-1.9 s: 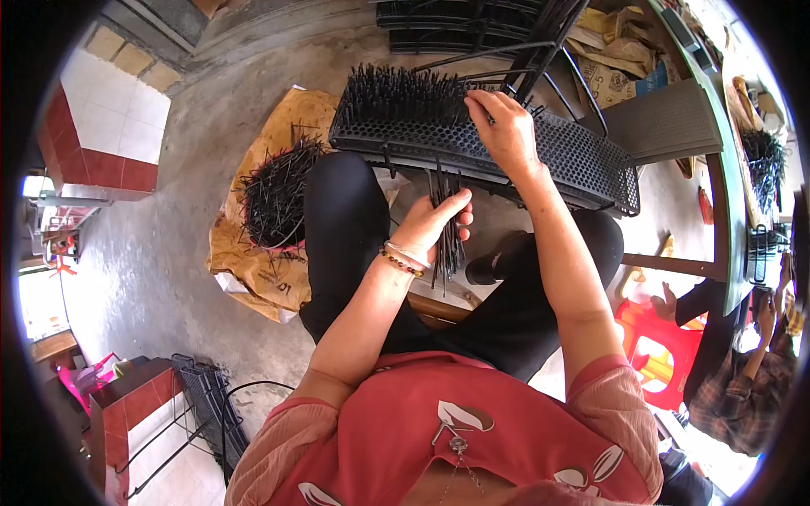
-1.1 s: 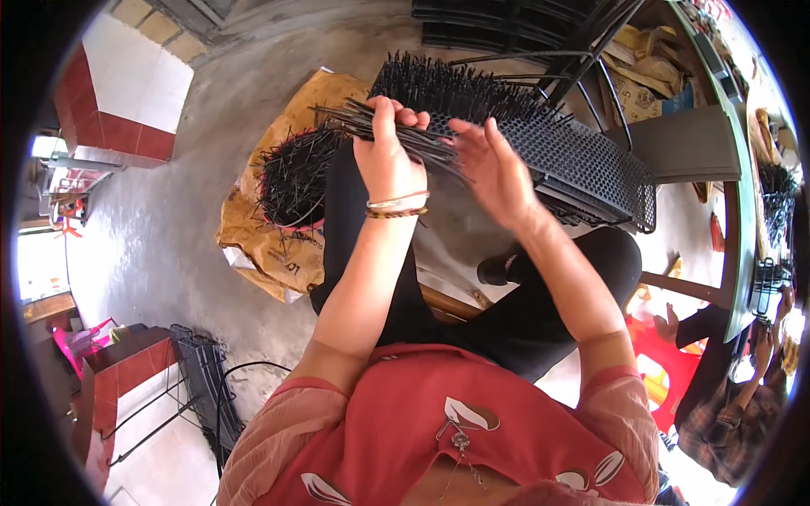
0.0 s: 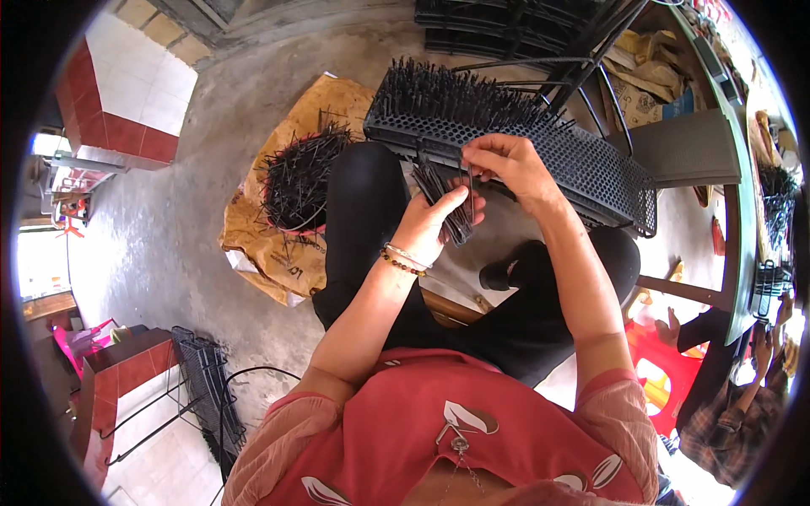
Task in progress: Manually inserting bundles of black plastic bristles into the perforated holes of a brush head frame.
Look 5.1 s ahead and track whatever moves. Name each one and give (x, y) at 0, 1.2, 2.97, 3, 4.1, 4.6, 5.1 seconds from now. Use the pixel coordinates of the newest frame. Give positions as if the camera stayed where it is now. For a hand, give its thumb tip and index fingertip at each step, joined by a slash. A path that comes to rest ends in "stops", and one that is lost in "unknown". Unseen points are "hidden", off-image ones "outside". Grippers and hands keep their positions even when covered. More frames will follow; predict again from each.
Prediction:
bundle of black plastic bristles: (443, 200) (424, 196) (421, 198) (420, 199) (380, 190) (367, 168) (364, 164)
left hand: (461, 189)/(467, 183) (443, 190)/(445, 178) (439, 188)/(439, 178) (440, 188)/(440, 178) (397, 184)/(402, 170) (385, 161)/(392, 149) (381, 153)/(383, 149)
right hand: (468, 157)/(465, 157) (401, 97)/(401, 83) (411, 91)/(416, 88) (411, 91)/(416, 88) (418, 107)/(415, 105) (402, 75)/(405, 64) (399, 88)/(398, 75)

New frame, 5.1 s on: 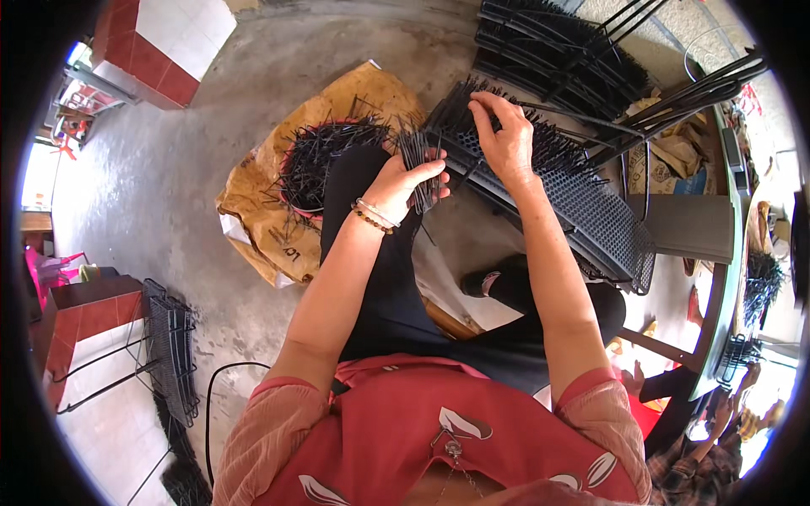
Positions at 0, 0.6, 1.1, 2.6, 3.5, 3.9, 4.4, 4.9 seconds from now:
bundle of black plastic bristles: (419, 168) (424, 170) (429, 171) (430, 174) (435, 173) (438, 179) stops
left hand: (441, 163)/(440, 159) (446, 163)/(448, 158) (445, 166)/(451, 165) (447, 167)/(451, 163) (455, 174)/(461, 170) (454, 183)/(466, 182) (460, 179)/(467, 177) (461, 179)/(466, 177)
right hand: (476, 106)/(479, 94) (469, 122)/(473, 110) (495, 103)/(497, 95) (475, 113)/(477, 107) (489, 130)/(485, 127) (511, 106)/(514, 101) (497, 110)/(503, 104) (486, 116)/(493, 112)

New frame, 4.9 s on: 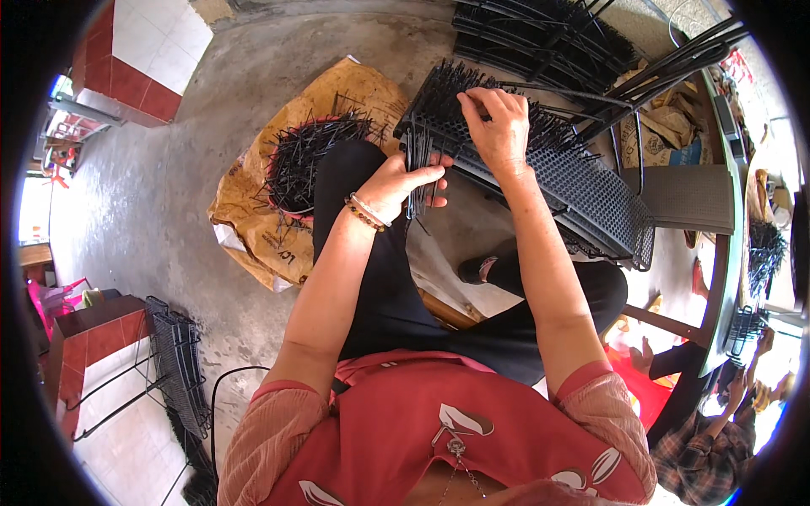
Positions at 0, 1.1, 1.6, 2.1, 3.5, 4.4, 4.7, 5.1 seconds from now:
left hand: (442, 166)/(448, 164) (436, 166)/(448, 165) (440, 163)/(447, 159) (436, 159)/(438, 155) (442, 172)/(450, 167) (441, 163)/(453, 154) (438, 157)/(448, 148) (435, 152)/(444, 141)
right hand: (463, 99)/(470, 95) (480, 90)/(487, 79) (461, 105)/(465, 93) (450, 134)/(452, 127) (473, 106)/(476, 99) (471, 107)/(472, 101) stops

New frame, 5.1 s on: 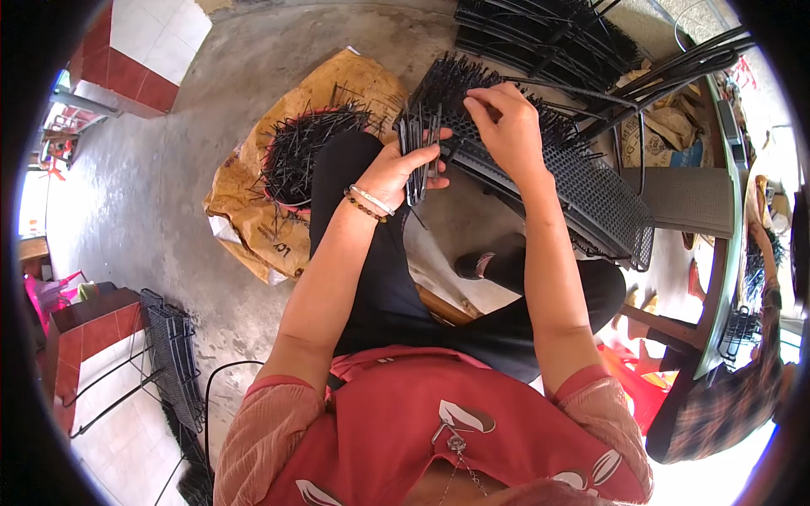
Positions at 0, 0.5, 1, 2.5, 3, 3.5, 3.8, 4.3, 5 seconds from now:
bundle of black plastic bristles: (415, 154) (417, 165) (416, 166) (428, 169) stops
left hand: (436, 146)/(445, 135) (436, 161)/(448, 154) (438, 158)/(445, 152) (451, 162)/(457, 162) (453, 163)/(461, 164) (455, 170)/(463, 170) (454, 169)/(464, 169) (453, 169)/(462, 170) (455, 165)/(470, 167)
right hand: (469, 105)/(472, 95) (493, 90)/(498, 79) (474, 99)/(476, 89) (521, 97)/(519, 92) (507, 96)/(506, 92) (496, 100)/(500, 93) (485, 106)/(488, 93) (484, 106)/(480, 94) (484, 120)/(485, 113)

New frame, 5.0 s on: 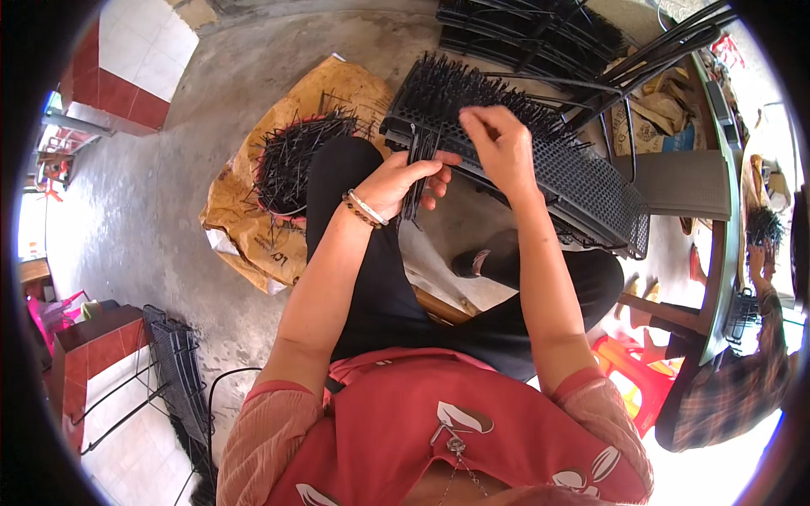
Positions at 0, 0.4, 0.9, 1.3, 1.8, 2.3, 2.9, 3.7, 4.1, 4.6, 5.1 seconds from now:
bundle of black plastic bristles: (419, 171) (420, 174) (421, 178) (425, 176) (424, 170) (426, 167) (429, 169) (429, 170) (418, 163) (424, 169) (436, 180)
single black plastic bristle: hidden hidden hidden hidden hidden hidden hidden (458, 151) (452, 171) hidden hidden
left hand: (440, 164)/(455, 165) (445, 167)/(455, 170) (441, 178)/(455, 178) (439, 170)/(452, 175) (439, 166)/(453, 173) (445, 166)/(463, 164) (443, 168)/(460, 169) (446, 168)/(461, 170) (434, 153)/(450, 154) (440, 162)/(458, 166) (452, 181)/(462, 193)
right hand: (466, 118)/(467, 111) (487, 126)/(480, 125) (492, 93)/(501, 76) (487, 94)/(496, 78) (478, 102)/(481, 94) (477, 102)/(479, 97) (450, 149)/(450, 150) (473, 139)/(466, 138) (480, 168)/(480, 158) (452, 205)/(450, 188) (461, 165)/(463, 148)

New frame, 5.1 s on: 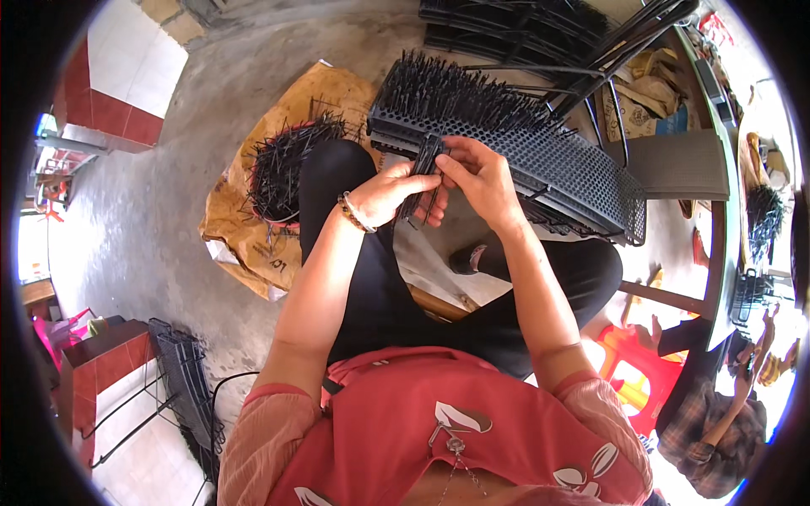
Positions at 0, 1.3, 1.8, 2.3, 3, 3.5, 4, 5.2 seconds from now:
left hand: (436, 176)/(447, 188) (435, 169)/(444, 175) (439, 173)/(447, 171) (435, 163)/(448, 169) (436, 174)/(449, 171) (435, 172)/(446, 164) (437, 172)/(448, 172) (432, 153)/(449, 159)
right hand: (444, 160)/(447, 143) (463, 98)/(465, 89) (462, 93)/(463, 87) (457, 98)/(462, 91) (508, 90)/(503, 90) (497, 88)/(499, 86) (478, 97)/(480, 93) (472, 119)/(465, 121)

